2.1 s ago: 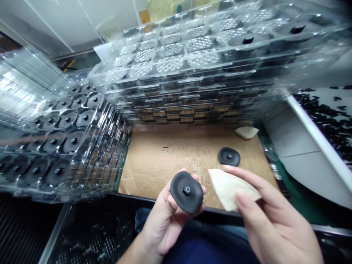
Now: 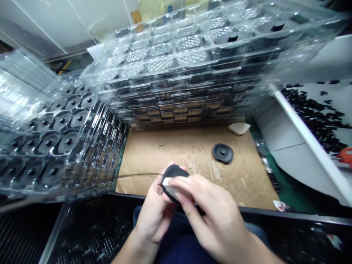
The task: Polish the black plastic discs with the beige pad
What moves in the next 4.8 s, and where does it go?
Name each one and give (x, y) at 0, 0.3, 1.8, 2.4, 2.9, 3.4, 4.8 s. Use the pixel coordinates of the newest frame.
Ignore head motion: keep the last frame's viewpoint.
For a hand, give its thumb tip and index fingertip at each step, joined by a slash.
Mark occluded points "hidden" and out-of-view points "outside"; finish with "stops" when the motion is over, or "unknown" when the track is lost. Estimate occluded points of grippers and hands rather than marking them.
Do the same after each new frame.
black oval plastic disc: (175, 182) (171, 180) (178, 206) (182, 237) (176, 215) (170, 198) (173, 201)
beige wedge-shaped pad: (169, 186) (208, 204) (183, 171) (164, 204) (164, 207) (192, 173) (214, 215)
left hand: (175, 186)/(173, 167) (168, 187)/(166, 161) (186, 214)/(187, 183) (180, 213)/(193, 189) unknown
right hand: (190, 199)/(175, 192) (210, 199)/(201, 196) (200, 176)/(182, 173) (194, 202)/(173, 200) (188, 204)/(169, 207) (196, 177)/(185, 174) (212, 208)/(203, 202)

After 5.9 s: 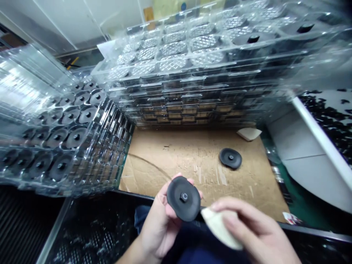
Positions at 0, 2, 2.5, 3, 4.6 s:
black oval plastic disc: (184, 198) (192, 228) (185, 215) (179, 200) outside
beige wedge-shaped pad: (221, 227) (199, 196) (193, 180) (187, 177) (187, 177)
left hand: (174, 209)/(180, 178) (193, 217)/(205, 204) (174, 218)/(190, 198) (167, 206)/(174, 175) outside
right hand: (223, 208)/(215, 205) (205, 192)/(198, 190) (194, 178)/(185, 176) (210, 188)/(203, 181) outside

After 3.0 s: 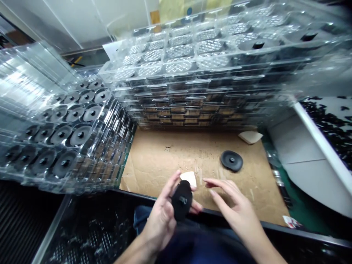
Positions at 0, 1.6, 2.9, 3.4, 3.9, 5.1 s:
black oval plastic disc: (182, 200) outside hidden hidden hidden hidden
beige wedge-shaped pad: (189, 179) (189, 179) (189, 179) (189, 179) (188, 178) (201, 200)
black oval plastic disc: hidden hidden hidden (227, 205) (159, 183) (186, 201)
left hand: (171, 206)/(177, 175) outside unknown
right hand: (212, 190)/(205, 183) outside unknown

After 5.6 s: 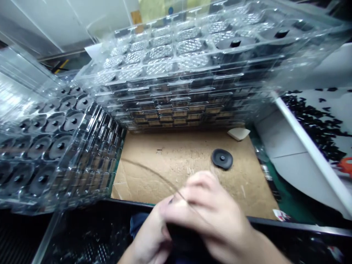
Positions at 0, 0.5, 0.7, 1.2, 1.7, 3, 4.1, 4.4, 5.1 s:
beige wedge-shaped pad: (196, 200) (201, 195) (202, 187) (164, 195) hidden hidden (210, 206) (171, 210) (206, 182)
black oval plastic disc: (184, 238) (175, 198) (174, 194) (171, 204) (182, 229) (178, 239) (177, 199) (173, 207) (174, 211)
left hand: (189, 222)/(190, 198) (161, 200)/(174, 180) (162, 198)/(170, 177) (171, 209)/(175, 191) (175, 230)/(187, 201) (163, 236)/(181, 193) (169, 207)/(172, 182) (174, 208)/(174, 185) (167, 216)/(173, 186)
right hand: (190, 206)/(170, 205) (200, 199)/(197, 188) (203, 186)/(198, 179) (180, 206)/(164, 193) (190, 210)/(170, 213) (195, 234)/(171, 226) (209, 209)/(197, 193) (178, 210)/(161, 204) (209, 182)/(198, 174)

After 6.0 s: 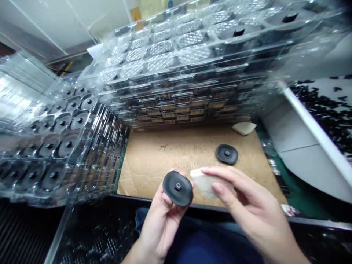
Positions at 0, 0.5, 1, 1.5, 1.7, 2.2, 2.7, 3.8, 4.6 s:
beige wedge-shaped pad: (206, 183) (210, 219) (193, 218) (194, 186) (191, 225) (191, 212) (212, 216) (222, 212) (198, 185)
black oval plastic disc: (178, 188) (170, 188) (168, 184) (174, 182) (171, 179) (172, 183) (171, 180) (181, 190) (191, 205)
left hand: (169, 189)/(172, 174) (168, 192)/(165, 170) (172, 190)/(160, 167) (176, 185)/(162, 164) (174, 183)/(161, 161) (176, 187)/(164, 166) (173, 186)/(165, 163) (187, 198)/(176, 170) (195, 214)/(187, 181)
right hand: (209, 187)/(197, 179) (212, 205)/(200, 206) (201, 213)/(185, 211) (202, 195)/(187, 188) (196, 214)/(184, 215) (199, 208)/(183, 207) (209, 206)/(202, 206) (219, 200)/(210, 197) (220, 204)/(196, 193)

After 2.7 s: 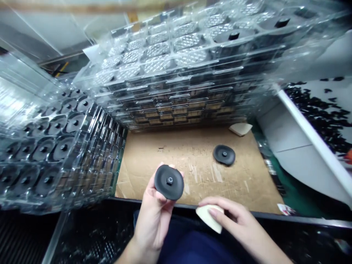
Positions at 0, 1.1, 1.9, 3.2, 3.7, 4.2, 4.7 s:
beige wedge-shaped pad: (210, 217) (219, 213) (195, 188) hidden (161, 217) (204, 174) (168, 214)
black oval plastic disc: (169, 182) (178, 192) (189, 207) hidden hidden (174, 192) (172, 192)
left hand: (171, 188)/(163, 164) (184, 201)/(173, 172) (192, 217)/(185, 183) unknown
right hand: (207, 207)/(200, 208) (216, 201)/(207, 198) (217, 207)/(193, 195) (186, 195)/(172, 202) (179, 213)/(164, 217) (202, 174)/(193, 163) (186, 208)/(167, 200)

